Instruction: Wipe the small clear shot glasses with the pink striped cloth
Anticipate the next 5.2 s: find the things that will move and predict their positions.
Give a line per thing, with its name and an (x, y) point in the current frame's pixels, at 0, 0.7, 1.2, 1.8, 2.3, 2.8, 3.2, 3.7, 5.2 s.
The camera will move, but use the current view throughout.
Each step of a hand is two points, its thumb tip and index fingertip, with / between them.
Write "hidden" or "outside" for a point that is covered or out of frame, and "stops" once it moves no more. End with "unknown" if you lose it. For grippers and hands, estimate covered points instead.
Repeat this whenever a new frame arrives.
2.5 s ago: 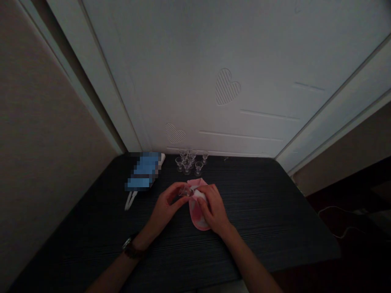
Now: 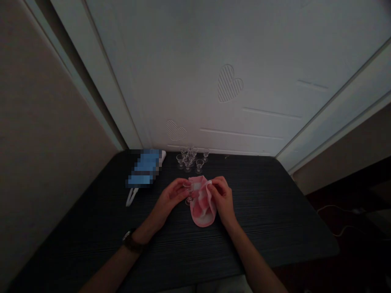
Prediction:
small clear shot glass: (189, 195) (188, 189) (187, 191) (188, 191) (192, 192) (195, 188) stops
right hand: (210, 185)/(208, 187) (199, 195)/(197, 191) (202, 193)/(199, 193) (201, 195)/(199, 192) (201, 195)/(199, 194) (209, 187)/(208, 190) (205, 190)/(206, 194) (209, 186)/(208, 189) (209, 186)/(207, 188)

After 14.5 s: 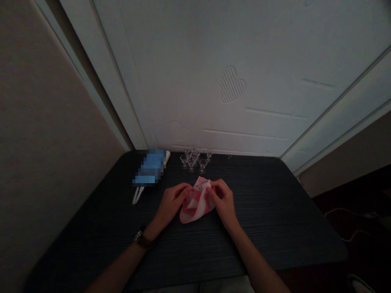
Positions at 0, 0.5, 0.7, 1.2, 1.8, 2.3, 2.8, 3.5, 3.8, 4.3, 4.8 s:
left hand: (191, 189)/(194, 193) (191, 188)/(193, 194) (191, 188)/(194, 187) (195, 193)/(196, 186) (196, 194)/(196, 184) (190, 188)/(194, 191) (190, 188)/(190, 190) (198, 198)/(196, 198) (195, 193)/(195, 189) (192, 189)/(194, 185) (193, 190)/(195, 181)

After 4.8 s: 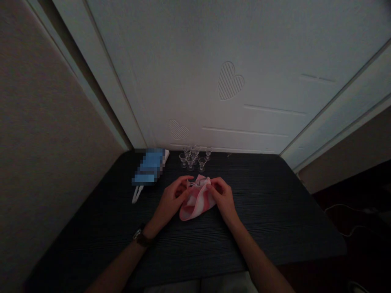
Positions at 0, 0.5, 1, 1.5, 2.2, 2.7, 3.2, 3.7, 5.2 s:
left hand: (192, 188)/(194, 179) (190, 186)/(191, 178) (191, 187)/(192, 182) (192, 189)/(192, 178) (195, 191)/(192, 180) (195, 193)/(192, 178) stops
right hand: (209, 185)/(208, 187) (206, 188)/(206, 190) (208, 186)/(207, 188) (206, 187)/(206, 189) (201, 194)/(199, 193) (201, 194)/(198, 193) (202, 193)/(198, 192) (207, 189)/(203, 185) (206, 193)/(202, 190)

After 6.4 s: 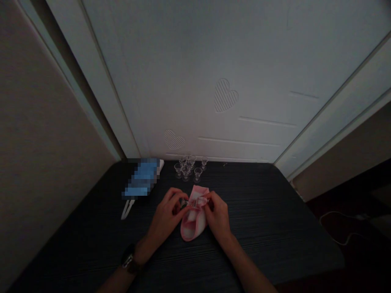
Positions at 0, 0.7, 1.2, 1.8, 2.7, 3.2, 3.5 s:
small clear shot glass: (188, 203) (182, 197) (186, 200) (181, 201) (189, 204) stops
left hand: (190, 206)/(189, 201) (184, 200)/(182, 198) (189, 204)/(186, 201) (188, 203)/(186, 201) (190, 209)/(190, 208) (189, 207)/(189, 205) (189, 207)/(188, 206)
right hand: (205, 203)/(203, 204) (210, 196)/(208, 193) (201, 200)/(198, 202) (211, 194)/(205, 198) (203, 202)/(201, 205) (203, 199)/(202, 202) (200, 204)/(199, 201)

